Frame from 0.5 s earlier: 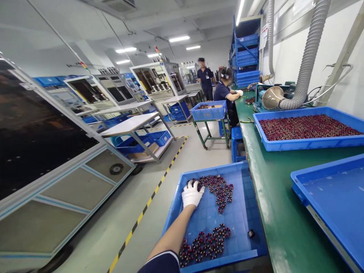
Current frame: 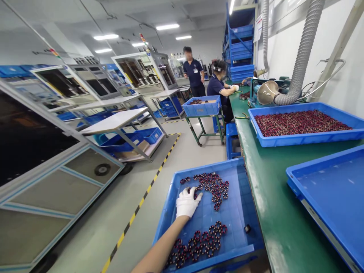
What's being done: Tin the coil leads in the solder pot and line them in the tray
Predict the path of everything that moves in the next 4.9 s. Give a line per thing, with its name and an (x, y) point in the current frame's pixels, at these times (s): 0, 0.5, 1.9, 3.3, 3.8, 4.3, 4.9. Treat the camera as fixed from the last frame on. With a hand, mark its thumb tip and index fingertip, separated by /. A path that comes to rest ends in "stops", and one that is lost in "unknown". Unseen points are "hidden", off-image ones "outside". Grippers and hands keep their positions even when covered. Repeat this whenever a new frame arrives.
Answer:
handful of red wire coils: (191, 193) (190, 195) (194, 196) (194, 197) (192, 198) (307, 247) hidden
handful of red wire coils: (218, 198) (218, 198) (221, 201) (222, 211) (223, 200) outside hidden
left hand: (199, 194)/(194, 188) (199, 197)/(193, 189) (203, 199)/(200, 192) (201, 195)/(197, 190) (187, 185)/(195, 189) (316, 259)/(318, 243) unknown

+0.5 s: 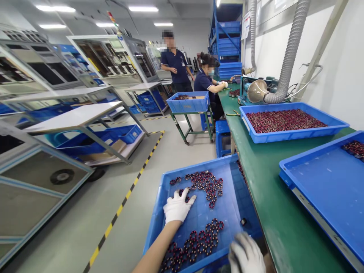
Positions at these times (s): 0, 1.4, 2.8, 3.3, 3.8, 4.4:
handful of red wire coils: (183, 196) (187, 196) (187, 197) (187, 197) (302, 227) outside
handful of red wire coils: (212, 196) (216, 198) (218, 208) (219, 196) (312, 268) outside
left hand: (193, 196)/(186, 189) (197, 198)/(193, 192) (195, 195)/(191, 189) (182, 185)/(190, 188) (309, 236)/(310, 223) outside
right hand: (232, 253)/(230, 241) (209, 213)/(206, 199) (214, 209)/(209, 211) (215, 202)/(215, 196) outside/(311, 265) outside

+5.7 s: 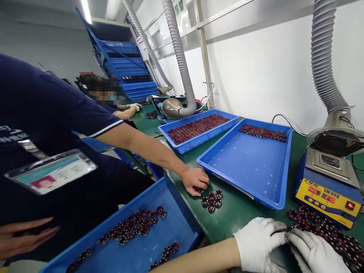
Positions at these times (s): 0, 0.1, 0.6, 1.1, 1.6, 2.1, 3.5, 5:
handful of red wire coils: hidden hidden hidden outside outside outside (147, 269) (136, 251)
left hand: outside/(291, 237) outside/(289, 235) (252, 259)/(256, 237) outside outside/(136, 264) outside outside/(141, 260) (145, 247)/(139, 242)

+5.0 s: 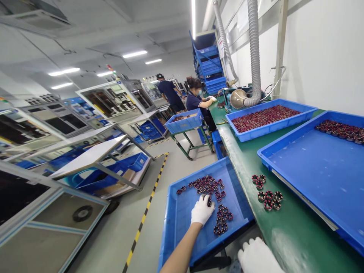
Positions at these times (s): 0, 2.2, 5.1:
handful of red wire coils: (208, 202) (209, 200) (284, 227)
handful of red wire coils: (222, 220) (222, 220) (315, 272)
left hand: (212, 203)/(209, 197) (214, 202)/(211, 196) (312, 255)/(309, 245)

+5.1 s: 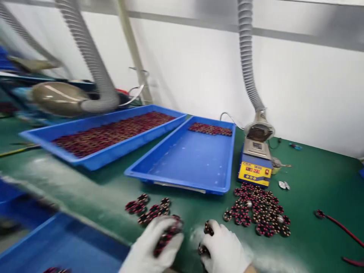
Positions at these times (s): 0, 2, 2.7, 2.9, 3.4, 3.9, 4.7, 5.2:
round wound stator coil: hidden hidden hidden (263, 190) (275, 146) (268, 148) (263, 149) (263, 149)
left hand: (192, 233)/(190, 227) (258, 225)/(257, 223) (260, 198)/(261, 200) (261, 190)/(263, 190) (269, 150)/(277, 141) (264, 148)/(273, 143) (258, 138)/(262, 140) (256, 136)/(258, 138)
right hand: (204, 258)/(200, 250) (285, 200)/(278, 200) (313, 141)/(307, 141) (318, 143)/(310, 142) (273, 147)/(275, 142) (275, 145)/(275, 147) (265, 154)/(262, 148) (266, 148)/(264, 145)

